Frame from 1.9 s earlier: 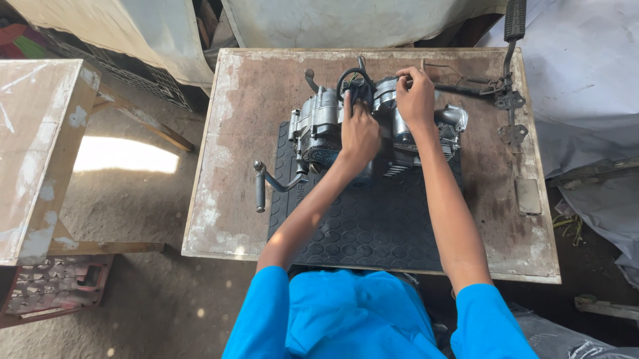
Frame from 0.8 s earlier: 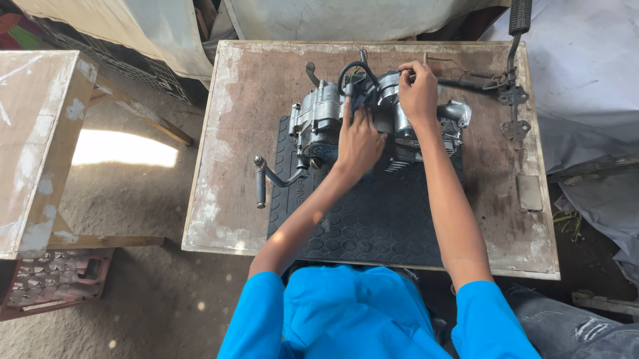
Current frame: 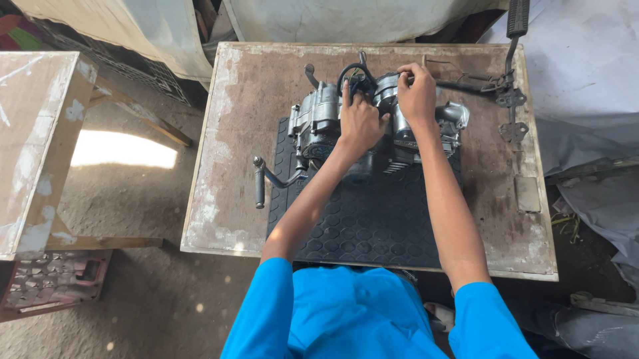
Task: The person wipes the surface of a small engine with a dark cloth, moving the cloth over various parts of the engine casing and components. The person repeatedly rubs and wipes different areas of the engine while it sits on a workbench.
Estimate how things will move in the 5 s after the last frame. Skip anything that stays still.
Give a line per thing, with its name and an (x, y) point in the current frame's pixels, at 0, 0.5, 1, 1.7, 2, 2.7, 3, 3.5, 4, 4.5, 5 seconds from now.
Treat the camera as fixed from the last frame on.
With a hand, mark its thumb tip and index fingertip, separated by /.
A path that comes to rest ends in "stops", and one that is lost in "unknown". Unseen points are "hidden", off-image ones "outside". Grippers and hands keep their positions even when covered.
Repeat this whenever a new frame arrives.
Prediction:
dark blue cloth: (358, 88) (360, 86) (361, 87) (362, 95) (361, 92) (358, 89) (363, 98) (363, 99) (361, 101) (358, 96) (361, 100)
left hand: (388, 116)/(365, 108) (385, 117)/(366, 109) (382, 117)/(364, 105) (380, 126)/(364, 107) (383, 125)/(365, 101) (382, 119)/(365, 104) (386, 134)/(364, 107) (390, 135)/(363, 108) (388, 138)/(362, 110) (368, 128)/(365, 99) (386, 144)/(363, 110)

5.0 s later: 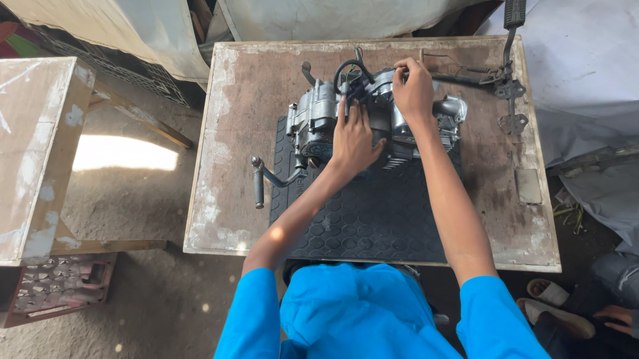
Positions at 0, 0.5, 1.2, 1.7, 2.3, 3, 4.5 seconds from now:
dark blue cloth: (355, 96) (355, 96) (354, 83) (356, 85) (355, 82) (355, 91) (357, 89)
left hand: (382, 139)/(359, 106) (377, 136)/(359, 105) (379, 114)/(361, 92) (386, 115)/(361, 103) (378, 110)/(359, 102) (382, 131)/(359, 99) (382, 122)/(359, 97)

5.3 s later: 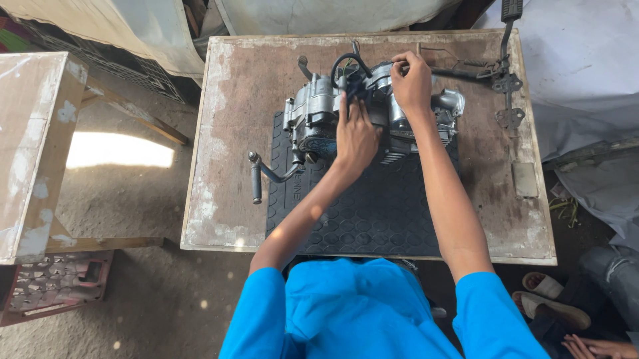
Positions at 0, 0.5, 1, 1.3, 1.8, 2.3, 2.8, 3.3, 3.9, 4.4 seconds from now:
dark blue cloth: (354, 92) (356, 82) (355, 80) (356, 101) (355, 100) (354, 91) (354, 82) stops
left hand: (379, 130)/(358, 101) (378, 119)/(357, 90) (382, 112)/(357, 93) (380, 144)/(358, 113) (381, 140)/(358, 110) (378, 128)/(357, 100) (378, 116)/(354, 89) (378, 109)/(356, 84) (381, 102)/(358, 92) (385, 103)/(354, 84)

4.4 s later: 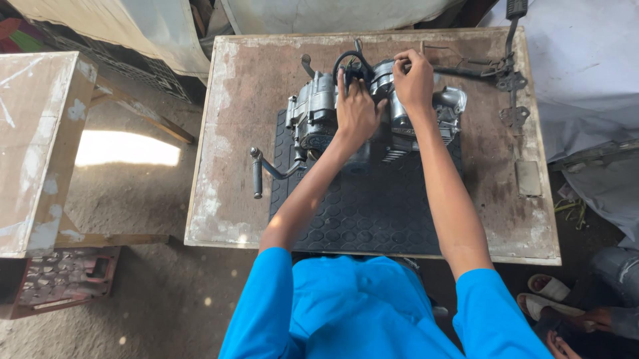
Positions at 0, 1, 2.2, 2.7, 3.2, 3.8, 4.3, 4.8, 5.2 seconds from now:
dark blue cloth: (354, 74) (355, 95) (344, 79) (343, 86) (345, 89) (341, 83) (347, 85) (347, 81) (348, 75)
left hand: (386, 100)/(356, 81) (379, 133)/(358, 104) (369, 120)/(348, 88) (367, 123)/(349, 95) (366, 123)/(346, 94) (374, 119)/(349, 94) (374, 127)/(353, 103) (374, 120)/(353, 95) (377, 110)/(356, 97)

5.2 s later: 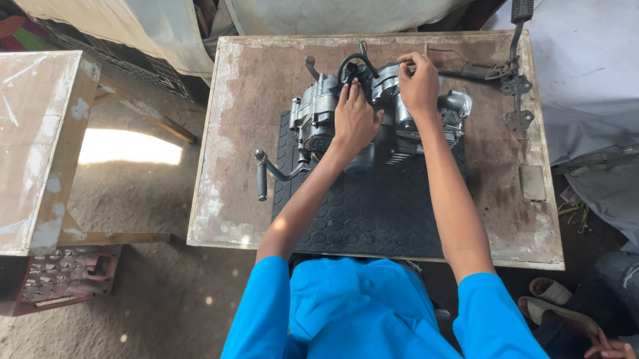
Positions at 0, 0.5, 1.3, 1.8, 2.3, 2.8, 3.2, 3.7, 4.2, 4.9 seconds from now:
dark blue cloth: (352, 77) (352, 82) (352, 83) (357, 76) (354, 77) (357, 78) (353, 92) stops
left hand: (381, 112)/(360, 99) (379, 118)/(359, 102) (378, 121)/(359, 98) (381, 109)/(362, 90) (381, 111)/(361, 91) (380, 113)/(362, 91) (380, 129)/(361, 105) (379, 132)/(362, 107) (381, 130)/(362, 105) (383, 128)/(362, 104)

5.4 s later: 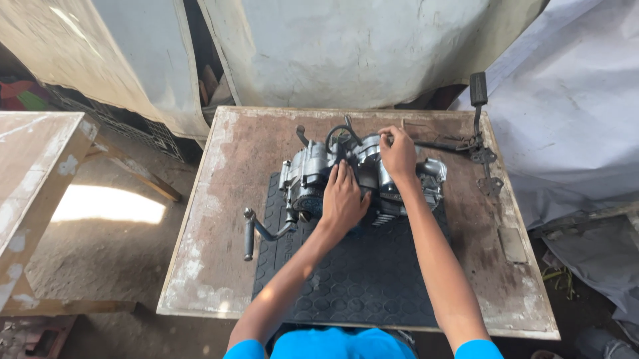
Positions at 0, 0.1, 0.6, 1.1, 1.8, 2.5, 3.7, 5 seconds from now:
dark blue cloth: (340, 159) (341, 151) (338, 152) (339, 157) (342, 145) (341, 153) (341, 159) (342, 144)
left hand: (369, 195)/(349, 169) (369, 185)/(349, 161) (366, 182)/(347, 162) (364, 190)/(347, 166) (364, 171)/(347, 153) (365, 185)/(348, 163) (366, 190)/(348, 168) (367, 173)/(347, 155)

